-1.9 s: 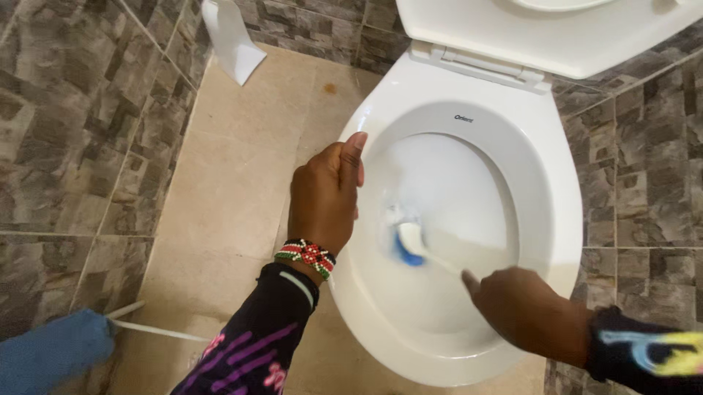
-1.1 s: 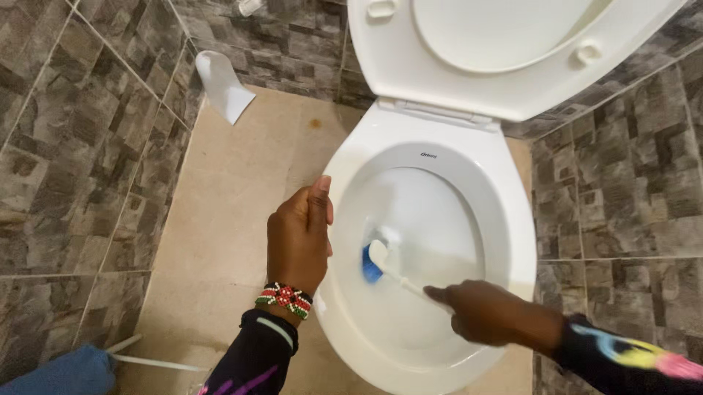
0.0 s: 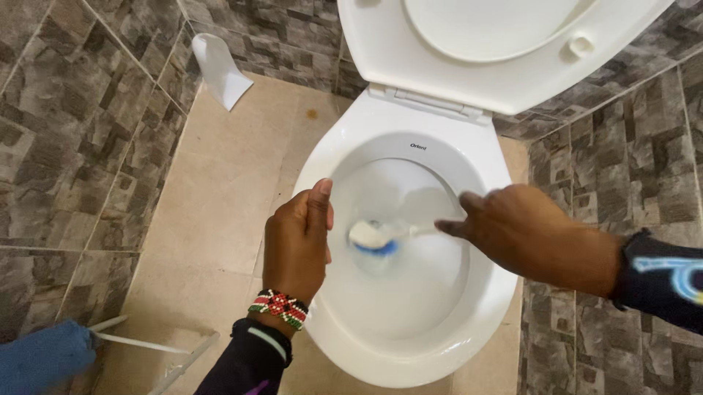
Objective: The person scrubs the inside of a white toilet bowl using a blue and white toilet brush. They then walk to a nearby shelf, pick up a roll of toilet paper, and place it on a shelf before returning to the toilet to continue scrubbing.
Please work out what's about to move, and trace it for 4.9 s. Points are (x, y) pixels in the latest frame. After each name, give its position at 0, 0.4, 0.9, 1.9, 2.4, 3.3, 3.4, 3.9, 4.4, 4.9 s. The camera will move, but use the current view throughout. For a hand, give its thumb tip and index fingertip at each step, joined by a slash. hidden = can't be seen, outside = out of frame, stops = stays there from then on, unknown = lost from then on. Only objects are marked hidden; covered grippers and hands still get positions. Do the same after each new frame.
blue and white toilet brush: (402, 233) (450, 239) (389, 201) (390, 238) (373, 226) (405, 251) (397, 244) (368, 245) (367, 225) (378, 242)
left hand: (326, 179)/(324, 234) (329, 179)/(327, 236) (327, 188)/(311, 256) (335, 217)/(353, 235) (320, 197)/(346, 210) (291, 170)/(301, 232) (286, 169)/(297, 233) (269, 178)/(280, 231) (281, 163)/(294, 213) (280, 156)/(292, 208)
right hand: (487, 227)/(444, 215) (567, 263)/(504, 249) (448, 263)/(435, 235) (410, 253)/(405, 258) (426, 241)/(412, 244) (450, 287)/(435, 277) (427, 271)/(424, 271) (389, 276)/(383, 259) (386, 253)/(377, 240) (410, 292)/(398, 262)

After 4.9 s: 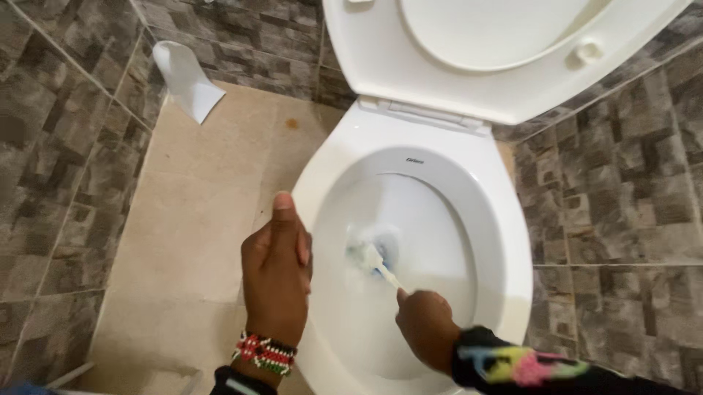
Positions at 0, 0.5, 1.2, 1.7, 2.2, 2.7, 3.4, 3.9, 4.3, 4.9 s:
blue and white toilet brush: (384, 271) (383, 294) (408, 262) (428, 267) (405, 287) (392, 258) (385, 255) (378, 264) (390, 267) (377, 255)
left hand: (278, 197)/(295, 263) (322, 211)/(332, 282) (361, 246)/(376, 302) (357, 254)/(377, 309) (359, 249)/(378, 305) (324, 252)/(347, 302) (314, 243)/(336, 296) (312, 252)/(335, 305) (310, 249)/(334, 307) (307, 243)/(338, 298)
right hand: (425, 329)/(407, 293) (457, 319)/(412, 301) (414, 261)/(420, 254) (462, 194)/(453, 213) (398, 253)/(403, 271) (406, 252)/(392, 258) (399, 251)/(388, 262) (400, 263)/(386, 269) (399, 273)/(394, 275) (391, 253)/(388, 248)

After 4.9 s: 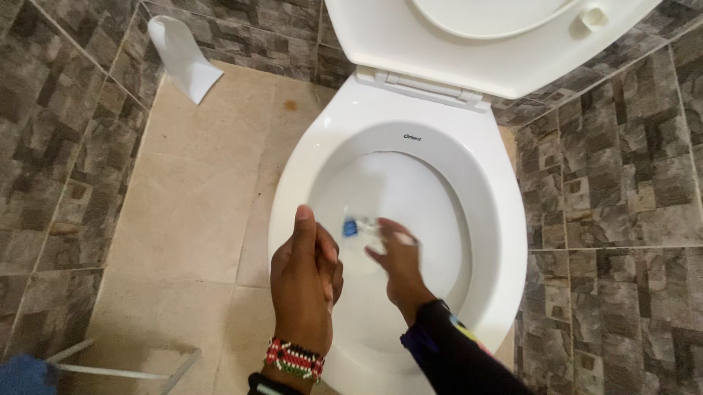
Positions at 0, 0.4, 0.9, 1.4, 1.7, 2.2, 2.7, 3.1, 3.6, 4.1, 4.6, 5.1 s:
blue and white toilet brush: (371, 229) (379, 240) (390, 244) (374, 249) (377, 256) (388, 251) (459, 188) (524, 190) (499, 228) (382, 256) (389, 297) (412, 363)
left hand: (298, 207)/(327, 258) (273, 231)/(301, 280) (291, 220)/(313, 269) (297, 232)/(320, 279) (299, 221)/(322, 271) (304, 220)/(326, 271) (363, 201)/(390, 270) (429, 205)/(469, 289) (320, 243)/(394, 323) (265, 289)/(348, 366) (178, 315)/outside (102, 331)/outside
right hand: (384, 227)/(383, 223) (406, 276)/(399, 253) (436, 258)/(427, 249) (401, 280)/(396, 278) (423, 303)/(414, 292) (420, 278)/(409, 266) (515, 218)/(491, 218) (587, 194)/(552, 186) (542, 234)/(523, 234) (404, 301)/(410, 291) (452, 334)/(435, 309) outside/(446, 372)

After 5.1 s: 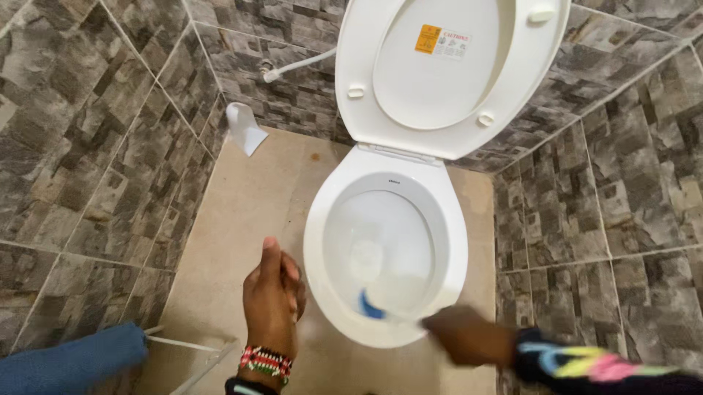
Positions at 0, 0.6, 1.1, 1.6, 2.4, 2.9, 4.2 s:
blue and white toilet brush: (393, 314) (359, 317) (401, 208) (406, 221) (449, 238) (384, 248) (399, 246)
left hand: (265, 239)/(290, 276) (291, 230)/(303, 271) (294, 223)/(304, 263) (370, 203)/(384, 242) (357, 224)/(376, 260) (309, 236)/(323, 269) (273, 249)/(291, 275)
right hand: (438, 334)/(415, 321) (384, 356)/(394, 348) (447, 236)/(446, 222) (460, 246)/(442, 234) (498, 260)/(478, 251) (399, 270)/(400, 270) (437, 259)/(423, 248)

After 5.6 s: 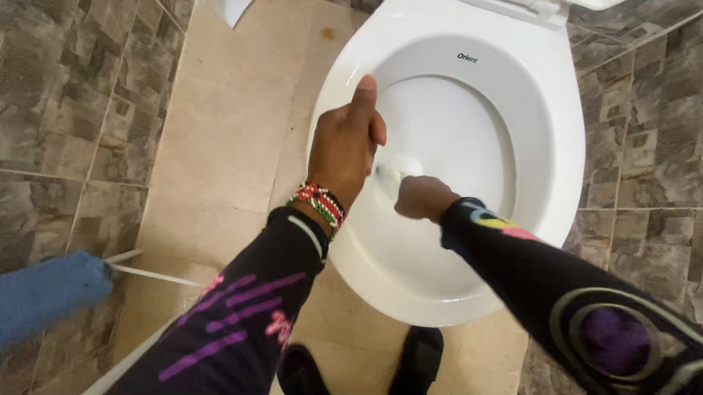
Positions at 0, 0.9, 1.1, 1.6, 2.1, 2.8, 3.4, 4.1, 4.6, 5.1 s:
blue and white toilet brush: (400, 176) (409, 190) (419, 190) (397, 174) (428, 179) (393, 159) (390, 198) (396, 184) (405, 187) (419, 208)
left hand: (368, 77)/(373, 144) (286, 154)/(306, 208) (284, 155)/(307, 208) (284, 167)/(307, 220) (287, 178)/(310, 231) (255, 159)/(287, 215) (220, 181)/(252, 234) (243, 164)/(277, 223) (287, 174)/(325, 234) (347, 184)/(383, 231)
right hand: (404, 205)/(408, 198) (427, 215)/(424, 196) (463, 191)/(461, 188) (372, 177)/(388, 180) (470, 96)/(458, 119) (378, 153)/(382, 177) (392, 156)/(390, 176) (421, 180)/(409, 191) (423, 178)/(411, 179) (432, 193)/(428, 210)

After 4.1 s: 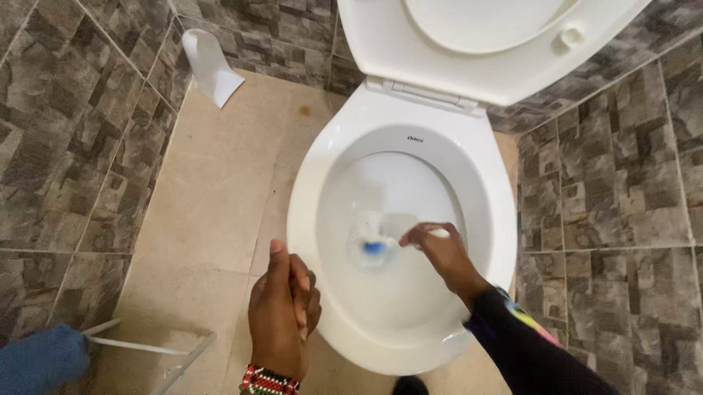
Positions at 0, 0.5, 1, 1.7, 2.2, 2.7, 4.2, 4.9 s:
blue and white toilet brush: (393, 240) (401, 241) (415, 260) (429, 241) (403, 243) (403, 251) (391, 261) (378, 268)
left hand: (271, 242)/(301, 288) (307, 246)/(341, 292) (354, 249)/(388, 284) (352, 248)/(398, 248) (338, 245)/(381, 248) (311, 231)/(362, 235) (257, 213)/(312, 228) (283, 190)/(333, 199)
right hand: (414, 235)/(405, 245) (416, 232)/(406, 233) (425, 246)/(424, 261) (447, 252)/(438, 246) (411, 262)/(406, 251) (441, 279)/(423, 260) (447, 276)/(431, 265) (422, 312)/(415, 289)

